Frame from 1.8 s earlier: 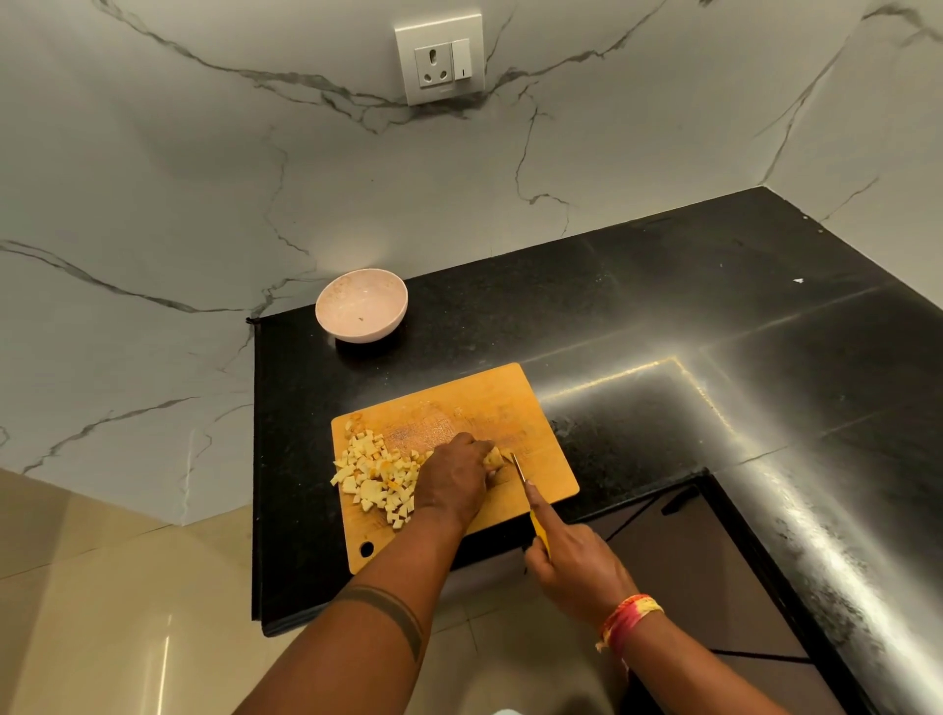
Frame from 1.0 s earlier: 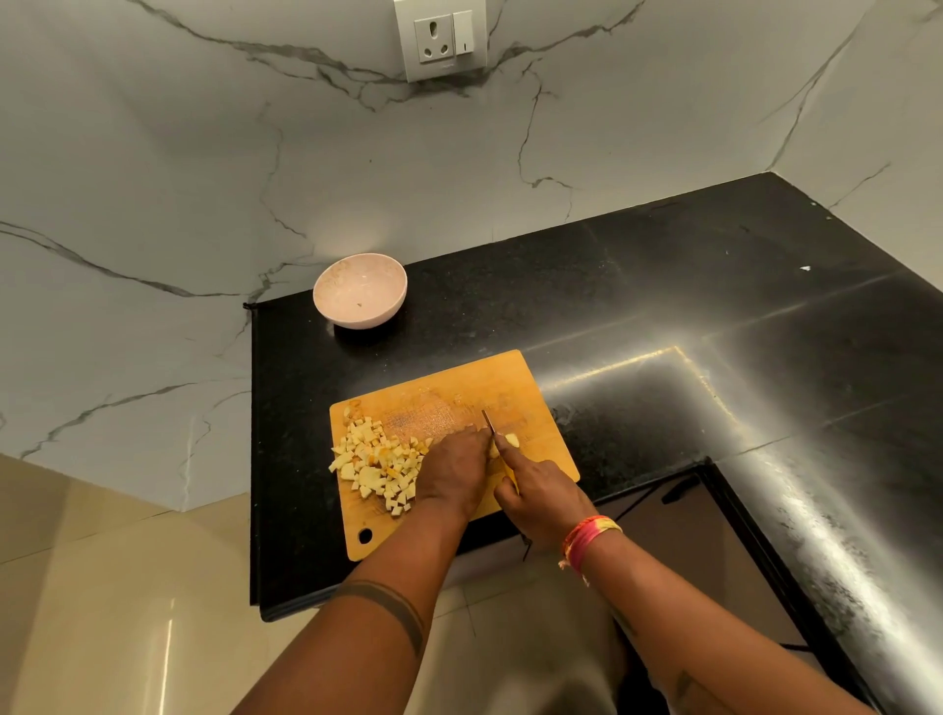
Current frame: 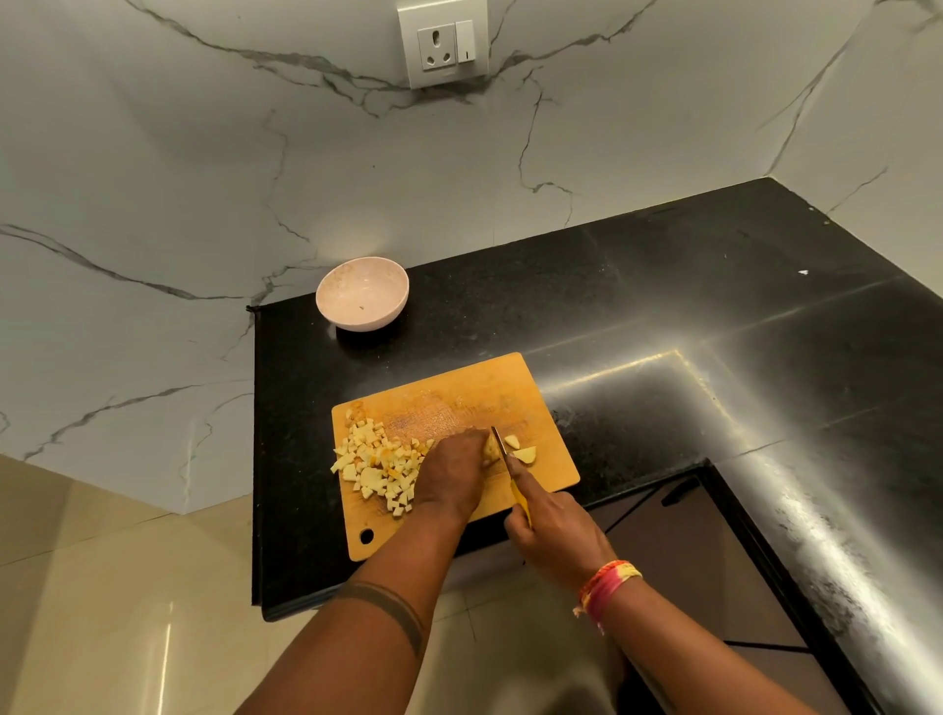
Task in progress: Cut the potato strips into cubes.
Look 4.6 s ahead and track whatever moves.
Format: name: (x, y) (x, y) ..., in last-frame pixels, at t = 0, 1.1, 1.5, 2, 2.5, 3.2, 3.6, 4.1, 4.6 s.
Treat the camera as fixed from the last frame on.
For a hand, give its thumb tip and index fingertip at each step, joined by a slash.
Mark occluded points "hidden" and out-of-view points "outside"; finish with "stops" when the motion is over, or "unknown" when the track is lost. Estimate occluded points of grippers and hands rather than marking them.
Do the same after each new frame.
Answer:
yellow-handled knife: (510, 470) (523, 483) (498, 463) (488, 447) (512, 501) (490, 453) (496, 471) (510, 482) (481, 449)
right hand: (516, 507)/(510, 445) (531, 529)/(525, 463) (503, 502)/(496, 444) (502, 486)/(491, 439) (525, 549)/(520, 492) (497, 485)/(491, 440) (506, 512)/(497, 460) (521, 529)/(518, 470) (489, 481)/(483, 437)

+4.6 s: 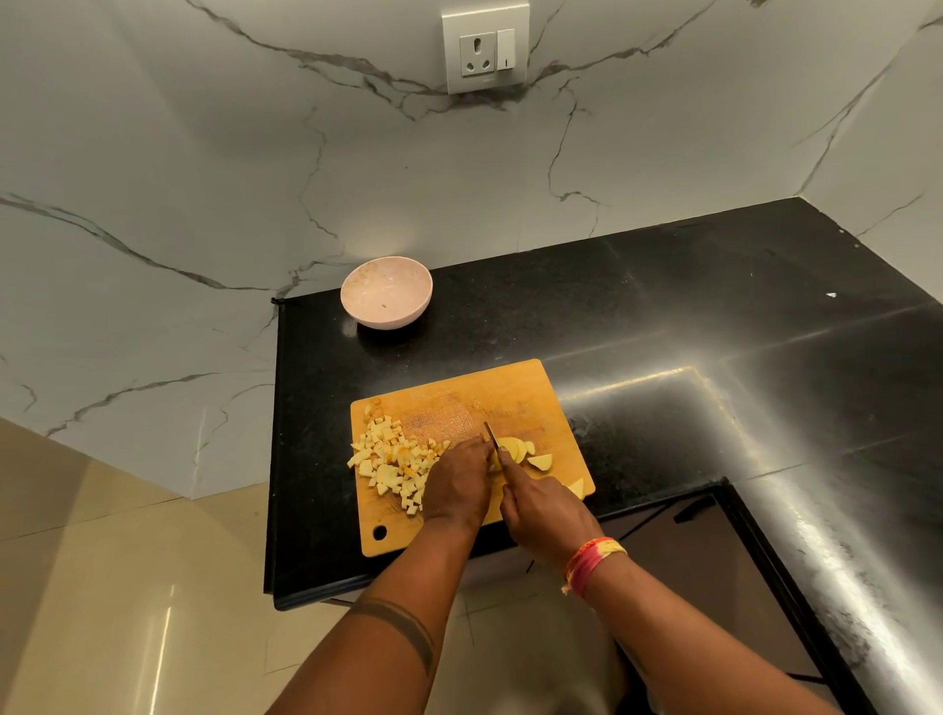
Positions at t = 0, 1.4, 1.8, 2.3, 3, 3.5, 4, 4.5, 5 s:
yellow-handled knife: (498, 453) (490, 450) (505, 484) (522, 495) (486, 451) (521, 495) (489, 467) (494, 481) (512, 504)
left hand: (491, 448)/(496, 446) (484, 450)/(491, 447) (481, 453)/(486, 443) (475, 456)/(485, 438) (477, 452)/(483, 449) (473, 452)/(481, 444) (473, 456)/(482, 447) (472, 453)/(474, 450) (476, 461)/(482, 457)
right hand: (505, 485)/(500, 441) (497, 482)/(494, 442) (516, 529)/(512, 476) (533, 540)/(530, 483) (498, 497)/(492, 449) (532, 541)/(530, 484) (498, 514)/(494, 459) (503, 529)/(500, 471) (526, 559)/(523, 498)

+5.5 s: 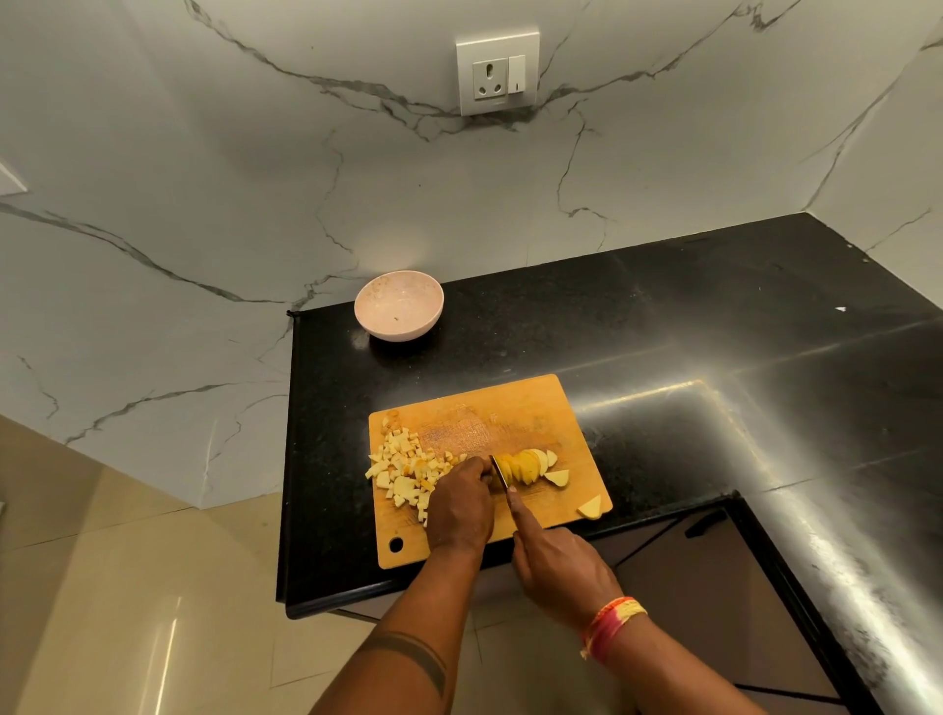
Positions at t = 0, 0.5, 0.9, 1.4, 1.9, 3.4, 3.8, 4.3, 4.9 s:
yellow-handled knife: (505, 488) (495, 475) (529, 515) (503, 488) (491, 471) (529, 493) (527, 495) (526, 489) (530, 488)
potato chunk with skin: (491, 473) (488, 473) (492, 474) (489, 474) (482, 471) (503, 466) (504, 464) stops
left hand: (483, 469)/(495, 465) (488, 472)/(492, 471) (487, 475)/(491, 467) (486, 473)/(493, 467) (486, 470)/(489, 468) (500, 471)/(500, 460) (508, 470)/(502, 456) (502, 469)/(502, 455) (511, 470)/(504, 451)
right hand: (517, 537)/(515, 482) (512, 529)/(504, 475) (542, 565)/(541, 505) (513, 540)/(511, 483) (506, 519)/(498, 468) (538, 527)/(537, 498) (538, 531)/(533, 502) (541, 523)/(532, 491) (545, 530)/(541, 494)

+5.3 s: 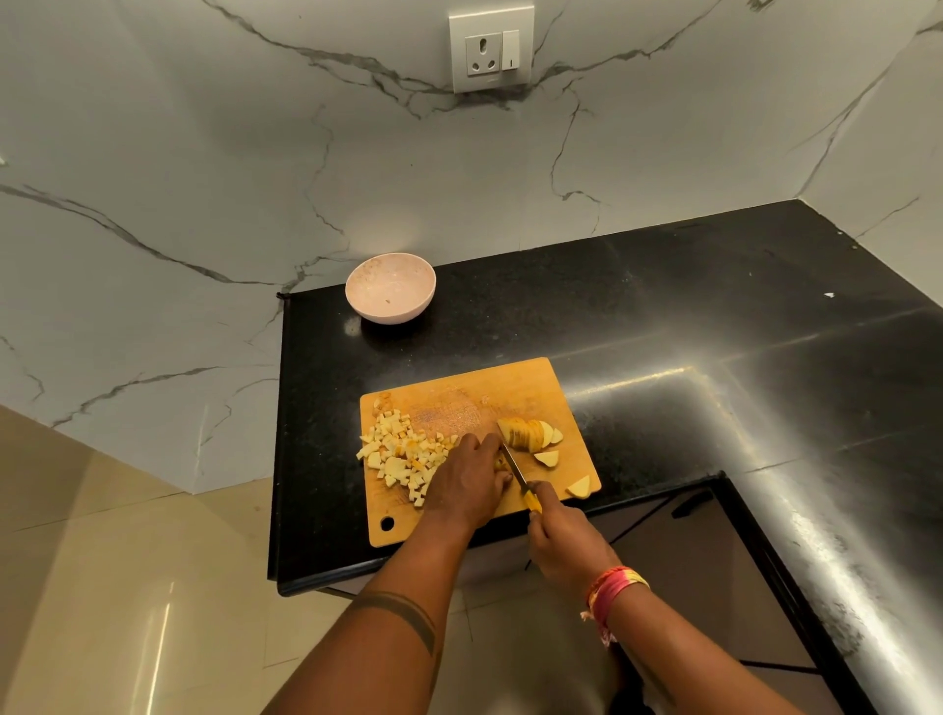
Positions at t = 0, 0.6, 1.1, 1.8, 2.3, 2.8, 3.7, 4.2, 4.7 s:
yellow-handled knife: (520, 478) (509, 476) (507, 472) (519, 496) (507, 477) (507, 480) (541, 493) (527, 491) (501, 481)
left hand: (508, 468)/(496, 445) (495, 467)/(488, 452) (494, 462)/(485, 451) (497, 461)/(488, 450) (489, 459)/(487, 458) (484, 460)/(486, 458) (505, 459)/(486, 449) (485, 468)/(485, 446) (475, 464)/(476, 453)
right hand: (532, 513)/(526, 485) (525, 523)/(521, 464) (522, 520)/(517, 463) (545, 560)/(536, 492) (523, 525)/(519, 466) (524, 530)/(518, 471) (559, 543)/(555, 486) (538, 534)/(537, 479) (513, 527)/(516, 472)

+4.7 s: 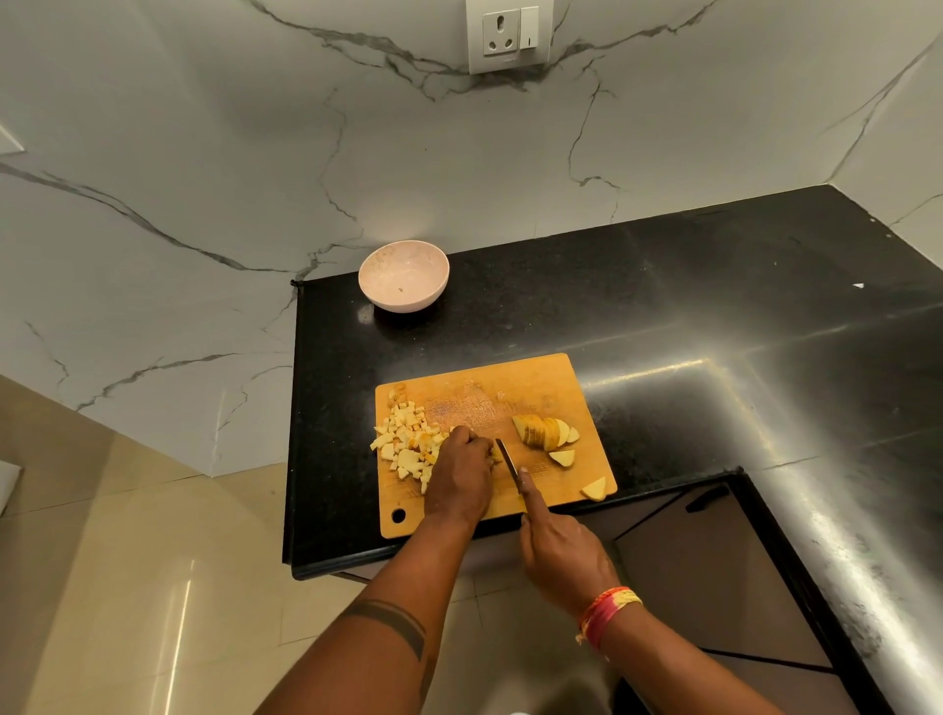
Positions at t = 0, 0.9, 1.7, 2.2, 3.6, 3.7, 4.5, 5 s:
yellow-handled knife: (513, 472) (509, 464) (516, 475) (505, 471) (515, 472) (494, 469) (465, 466) (554, 428)
left hand: (487, 454)/(488, 443) (492, 447)/(491, 440) (486, 449)/(488, 437) (486, 445)/(486, 443) (460, 446)/(464, 435) (451, 448)/(456, 437) (443, 420)/(435, 413) (545, 448)/(549, 442)
right hand: (525, 518)/(529, 463) (519, 510)/(522, 455) (529, 526)/(530, 467) (518, 528)/(516, 467) (517, 541)/(527, 477) (491, 534)/(504, 471) (477, 497)/(467, 451) (558, 463)/(559, 419)

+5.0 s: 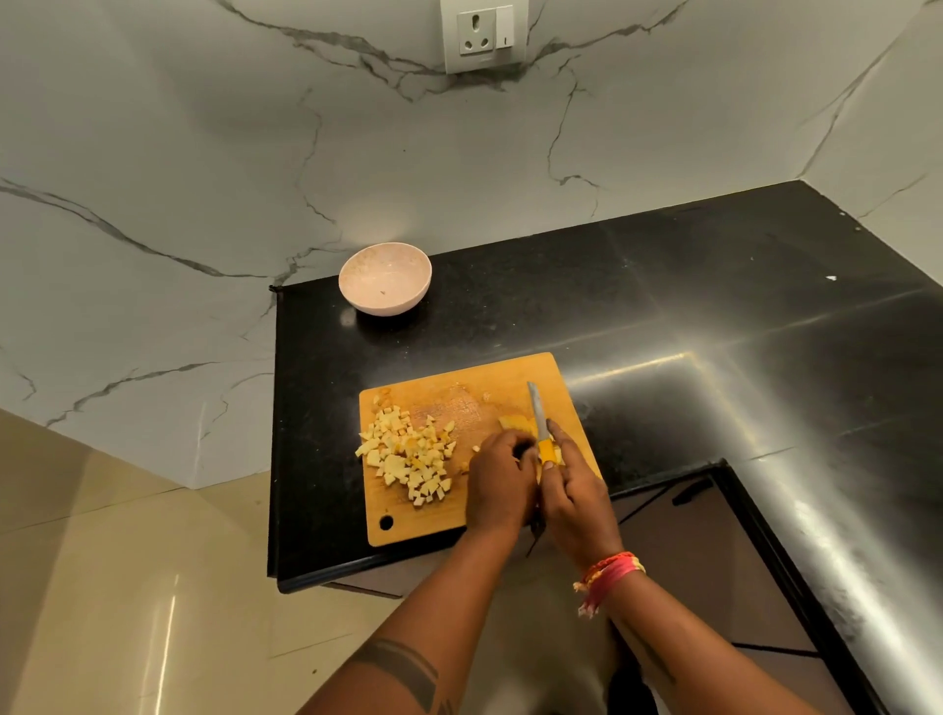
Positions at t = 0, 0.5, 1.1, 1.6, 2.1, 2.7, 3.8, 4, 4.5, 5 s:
yellow-handled knife: (542, 429) (599, 447) (520, 452) (511, 467) (513, 471) (503, 461) (500, 465) (511, 486) (535, 473) (518, 471)
left hand: (534, 449)/(538, 443) (588, 483)/(586, 467) (494, 444)/(502, 433) (485, 456)/(489, 440) (495, 467)/(479, 446) (488, 457)/(480, 435) (484, 456)/(479, 435) (489, 457)/(478, 431) (508, 446)/(477, 433) (476, 458)/(471, 439)
right hand: (548, 464)/(547, 420) (603, 482)/(604, 440) (524, 487)/(521, 442) (518, 503)/(516, 458) (520, 508)/(518, 460) (511, 504)/(510, 449) (511, 517)/(511, 457) (529, 548)/(527, 483) (544, 520)/(546, 461) (527, 519)/(529, 461)

